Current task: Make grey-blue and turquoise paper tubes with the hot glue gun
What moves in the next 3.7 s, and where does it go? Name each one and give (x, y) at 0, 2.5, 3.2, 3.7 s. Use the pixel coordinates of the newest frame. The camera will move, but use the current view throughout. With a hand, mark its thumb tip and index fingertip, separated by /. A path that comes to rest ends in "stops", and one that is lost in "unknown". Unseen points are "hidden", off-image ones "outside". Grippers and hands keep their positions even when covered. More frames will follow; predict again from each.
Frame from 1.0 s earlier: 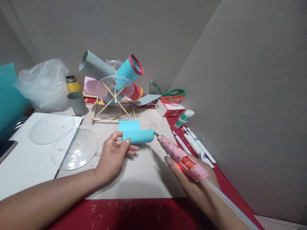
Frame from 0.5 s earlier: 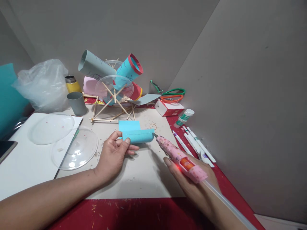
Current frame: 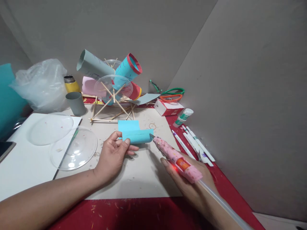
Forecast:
pink hot glue gun: (177, 160) (175, 169) (158, 172) (158, 171)
left hand: (133, 137)/(128, 138) (134, 139)/(126, 139) (137, 146)/(134, 145) (136, 147)/(134, 147)
right hand: (164, 159)/(163, 165) (162, 165)/(157, 167) (149, 171)/(152, 175) (148, 169)/(153, 176)

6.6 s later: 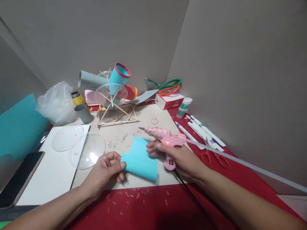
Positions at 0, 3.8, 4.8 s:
turquoise rolled paper sheet: (141, 161) (143, 145) (141, 146)
pink hot glue gun: (167, 139) (179, 135) (167, 172)
left hand: (127, 161)/(122, 164) (137, 156)/(135, 164) (132, 155)/(131, 168)
right hand: (154, 143)/(150, 145) (161, 140)/(160, 142) (150, 174)/(150, 173)

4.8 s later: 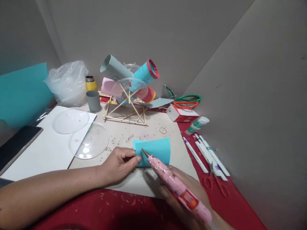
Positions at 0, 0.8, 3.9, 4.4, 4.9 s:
pink hot glue gun: (177, 187) (174, 189) hidden hidden (191, 179)
left hand: (141, 158)/(136, 171) (141, 160)/(142, 168) (140, 157)/(139, 168) (138, 156)/(139, 166) (137, 154)/(138, 163)
right hand: (158, 184)/(154, 181) (157, 183)/(150, 170) unknown

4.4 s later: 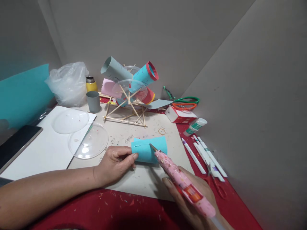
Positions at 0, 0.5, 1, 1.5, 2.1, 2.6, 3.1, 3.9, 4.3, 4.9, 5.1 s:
turquoise rolled paper sheet: (149, 150) (148, 149) (148, 148) (147, 148) (137, 124) (140, 128) (168, 165) (162, 177) (157, 177) (155, 174) (155, 174)
pink hot glue gun: hidden (188, 179) (193, 177) (193, 172) (174, 148) (162, 148) (163, 148) stops
left hand: (137, 156)/(137, 166) (136, 154)/(137, 162) (135, 153)/(137, 161) (135, 152)/(137, 160) (119, 132)/(123, 136) (118, 137)/(124, 137) (138, 176)/(153, 184) (144, 166)/(140, 171) (141, 167)/(140, 169) (140, 166)/(140, 168) (141, 166)/(141, 166)

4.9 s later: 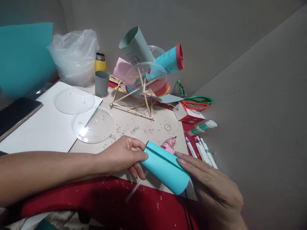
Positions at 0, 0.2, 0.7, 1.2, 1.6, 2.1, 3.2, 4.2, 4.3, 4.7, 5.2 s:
turquoise rolled paper sheet: (166, 167) (166, 167) (166, 166) (163, 156) (167, 149) (169, 152) (166, 149) (166, 152) (168, 154) stops
left hand: (153, 159)/(151, 160) (153, 158)/(152, 158) (152, 157)/(150, 159) (151, 140)/(145, 148) (152, 137)/(146, 145) (155, 143)/(148, 149) (151, 140)/(147, 146) (160, 155)/(152, 163) (161, 158)/(151, 166) (165, 161)/(165, 164) (165, 163)/(166, 162)
right hand: (191, 172)/(178, 163) (191, 172)/(180, 162) (192, 175)/(178, 163) (193, 170)/(195, 159) (199, 158)/(182, 167) (187, 153)/(181, 171) (179, 155)/(182, 176) (179, 161)/(169, 161) (174, 163)/(165, 158) (168, 167)/(163, 163) (169, 165)/(164, 162)

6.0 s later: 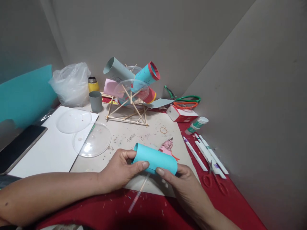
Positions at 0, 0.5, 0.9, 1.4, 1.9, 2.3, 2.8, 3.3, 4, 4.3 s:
turquoise rolled paper sheet: (155, 160) (145, 143) (143, 144) (148, 155) (149, 155) (153, 140) (178, 156) (181, 160) (174, 159) (175, 152)
left hand: (151, 163)/(153, 168) (137, 146)/(135, 152) (135, 144)/(134, 135) (131, 145)/(143, 128) (136, 169)/(159, 150) (145, 147)/(147, 126) (178, 153)/(159, 125) (186, 169)/(170, 131) (182, 170)/(171, 136) (166, 153)/(154, 133)
right hand: (156, 170)/(156, 176) (195, 152)/(188, 160) (181, 155)/(175, 161) (187, 152)/(179, 162) (187, 156)/(186, 163) (206, 155)/(195, 172) (200, 177)/(176, 161) (202, 181)/(178, 174) (181, 175)/(167, 165) unknown

